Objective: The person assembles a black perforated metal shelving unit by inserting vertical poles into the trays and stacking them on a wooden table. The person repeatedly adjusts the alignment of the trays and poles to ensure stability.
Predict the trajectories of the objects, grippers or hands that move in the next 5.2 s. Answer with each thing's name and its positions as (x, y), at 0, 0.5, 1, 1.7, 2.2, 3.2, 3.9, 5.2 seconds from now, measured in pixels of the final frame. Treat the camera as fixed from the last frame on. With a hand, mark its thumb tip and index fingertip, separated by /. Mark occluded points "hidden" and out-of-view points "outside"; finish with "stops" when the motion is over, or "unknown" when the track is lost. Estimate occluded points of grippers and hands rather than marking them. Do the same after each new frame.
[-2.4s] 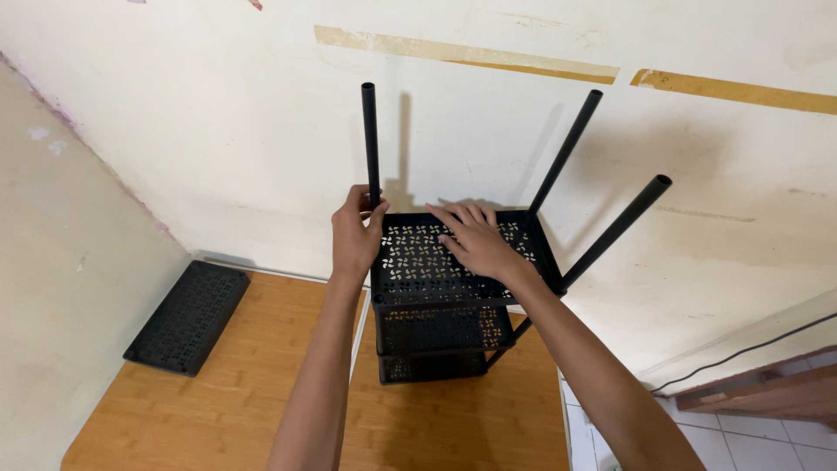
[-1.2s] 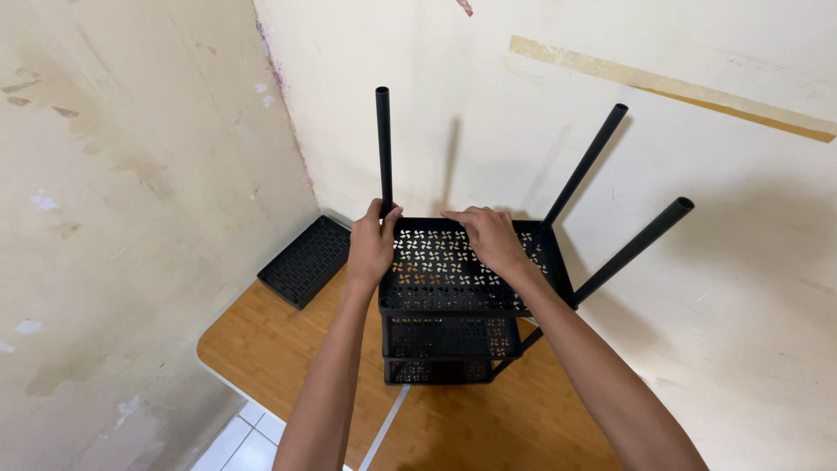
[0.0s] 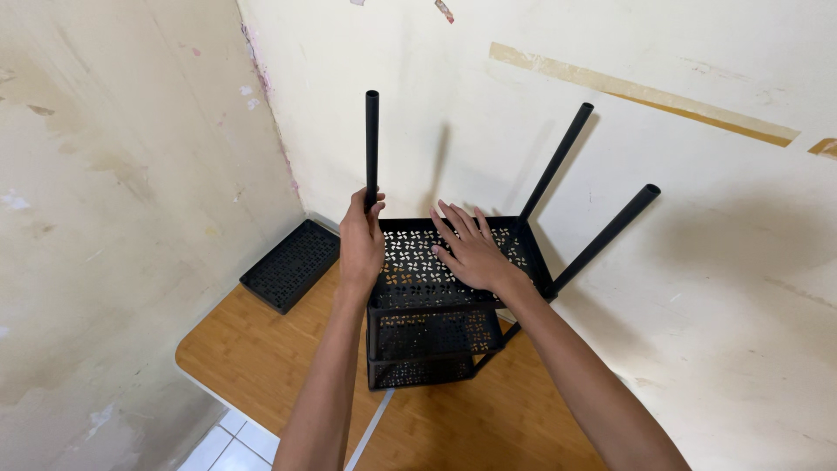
black perforated shelving unit: (442, 294) (441, 296) (442, 297) (441, 301) (442, 299) (457, 298) (515, 313) (530, 312)
black tubular pole: (371, 154) (373, 157) (368, 158) (374, 159) (372, 159) (397, 157) (478, 163) (511, 161)
left hand: (373, 201)/(372, 189) (378, 202)/(373, 187) (374, 206)/(368, 189) (374, 215)/(366, 203) (382, 212)/(370, 209) (399, 215)/(396, 219) (472, 217)/(469, 218) (503, 206)/(504, 192)
right hand: (433, 247)/(432, 210) (434, 247)/(432, 210) (432, 247)/(430, 209) (434, 249)/(431, 212) (435, 248)/(432, 212) (522, 242)/(549, 223) (591, 258)/(615, 240) (558, 275)/(580, 242)

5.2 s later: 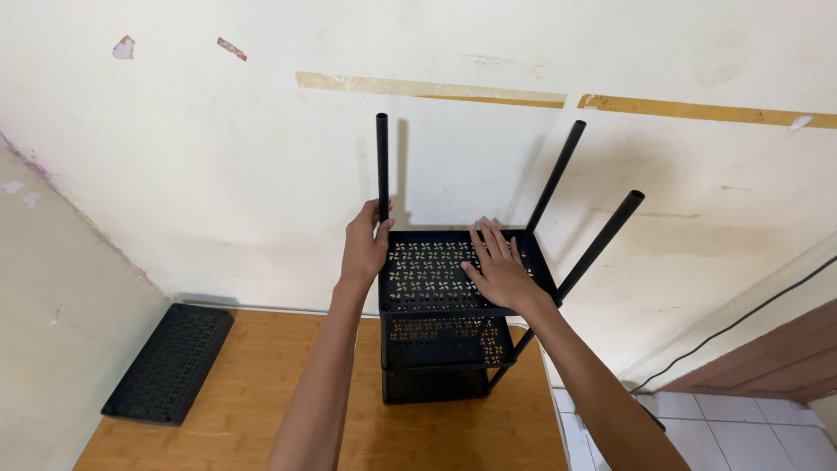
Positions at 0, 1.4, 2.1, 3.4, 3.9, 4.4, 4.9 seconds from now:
left hand: (391, 218)/(387, 204) (380, 220)/(377, 205) (382, 229)/(375, 218) (384, 227)/(376, 218) (388, 225)/(375, 215) (388, 223)/(376, 209) (386, 221)/(376, 203)
right hand: (463, 263)/(473, 225) (436, 254)/(436, 225) (437, 256)/(437, 229) stops

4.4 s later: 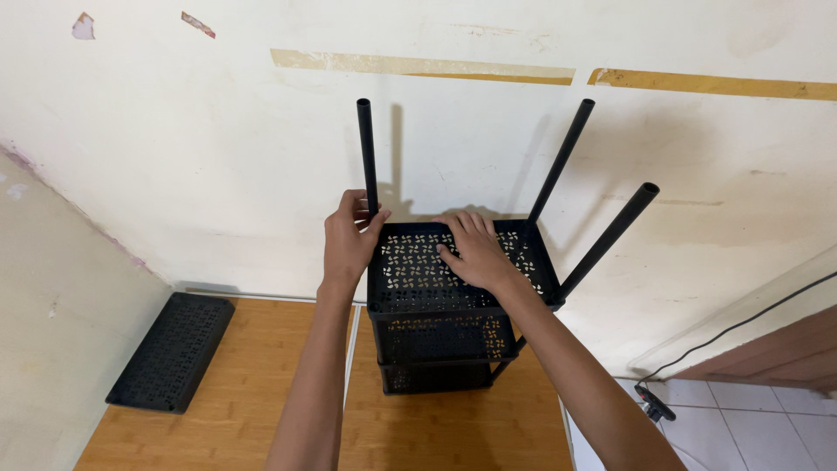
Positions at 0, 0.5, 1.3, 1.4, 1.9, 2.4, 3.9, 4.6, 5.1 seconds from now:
right hand: (438, 248)/(438, 220) (438, 247)/(438, 221) (447, 255)/(445, 214) (452, 253)/(454, 213) (454, 253)/(455, 214) (442, 271)/(451, 218) (442, 270)/(446, 229) (441, 270)/(446, 230) (441, 270)/(445, 218)

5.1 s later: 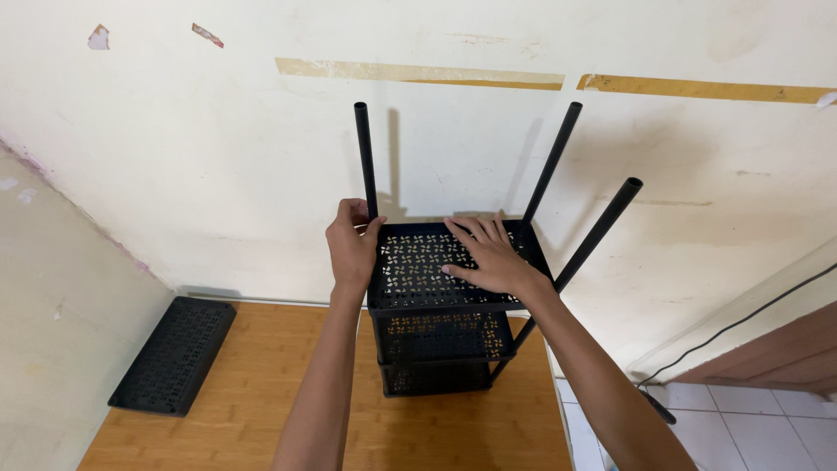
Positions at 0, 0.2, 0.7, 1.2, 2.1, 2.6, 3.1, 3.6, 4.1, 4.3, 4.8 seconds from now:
black perforated shelving unit: (446, 298) (445, 298) (450, 296) (458, 286) stops
black tubular pole: (366, 162) (363, 164) (342, 142) (318, 205) (116, 308) (144, 334) (200, 341) (216, 338) (207, 332) stops
left hand: (379, 218)/(367, 209) (380, 214)/(367, 208) (366, 206)/(354, 195) (284, 256)/(290, 245) (115, 358)/(112, 346) (154, 373)/(139, 363) (202, 377)/(201, 370) (221, 369)/(219, 363) (210, 364)/(209, 355) (188, 346)/(185, 336) (152, 293)/(148, 279)
right hand: (442, 270)/(446, 219) (443, 270)/(447, 219) (430, 266)/(441, 214) (357, 213)/(372, 145) (178, 287)/(181, 247) (197, 309)/(192, 287) (236, 332)/(238, 313) (251, 341)/(238, 321) (244, 333)/(230, 311) (218, 318)/(198, 299) (182, 279)/(159, 258)

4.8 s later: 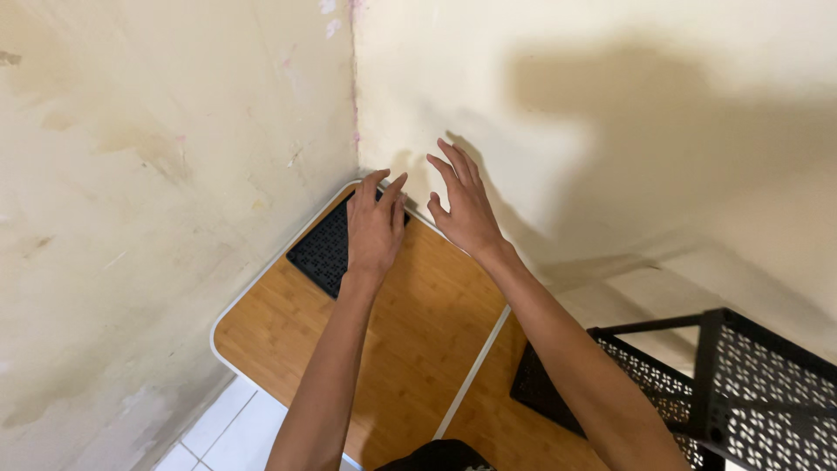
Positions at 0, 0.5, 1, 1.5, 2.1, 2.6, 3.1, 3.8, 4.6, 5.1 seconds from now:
black perforated shelving unit: (713, 392) (713, 392) (713, 392) (659, 363) (673, 358) (673, 354) (666, 373) (615, 329) (620, 349) (626, 364)
left hand: (401, 199)/(402, 176) (607, 245)/(623, 215) (782, 362)/(812, 340) (727, 347)/(749, 312) (691, 316)/(735, 291) (691, 328)/(731, 270) (703, 311)/(729, 281) (649, 275)/(648, 237) (661, 296)/(645, 234) (667, 299)/(659, 241)
right hand: (435, 198)/(428, 158) (605, 252)/(629, 202) (778, 376)/(825, 338) (784, 387)/(830, 353) outside outside outside outside outside/(832, 470) outside

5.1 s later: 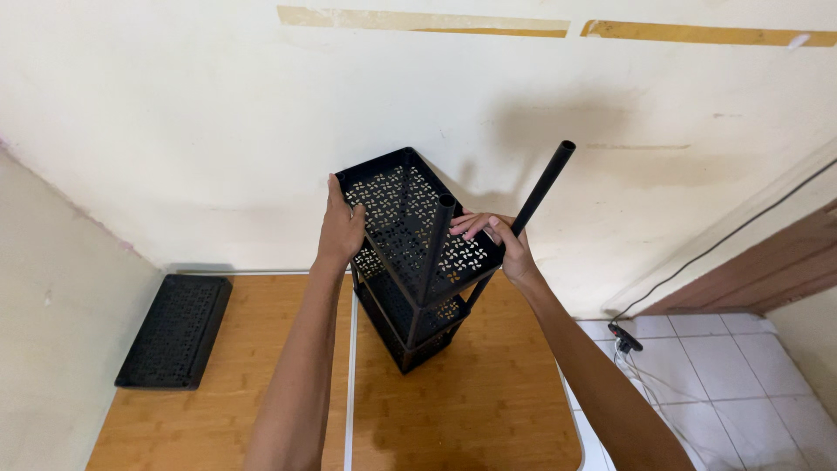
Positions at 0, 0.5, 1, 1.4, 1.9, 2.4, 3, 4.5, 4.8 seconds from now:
black perforated shelving unit: (412, 258) (413, 258) (415, 257) (433, 264) (440, 270) (462, 293) (452, 298) (418, 273) (416, 271)
left hand: (359, 203)/(327, 175) (380, 198)/(360, 174) (385, 211)/(368, 183) (397, 216)/(380, 196) (390, 222)/(405, 227) (414, 153)/(423, 166) (398, 179)/(406, 206) (387, 274)/(385, 243) (382, 270)/(383, 254)
right hand: (491, 213)/(468, 237) (475, 233)/(450, 248) (464, 245)/(450, 227) (480, 254)/(465, 230) (472, 241)/(462, 219) (536, 151)/(515, 161) (524, 174)/(496, 191) (436, 281)/(450, 201) (434, 280)/(449, 200)

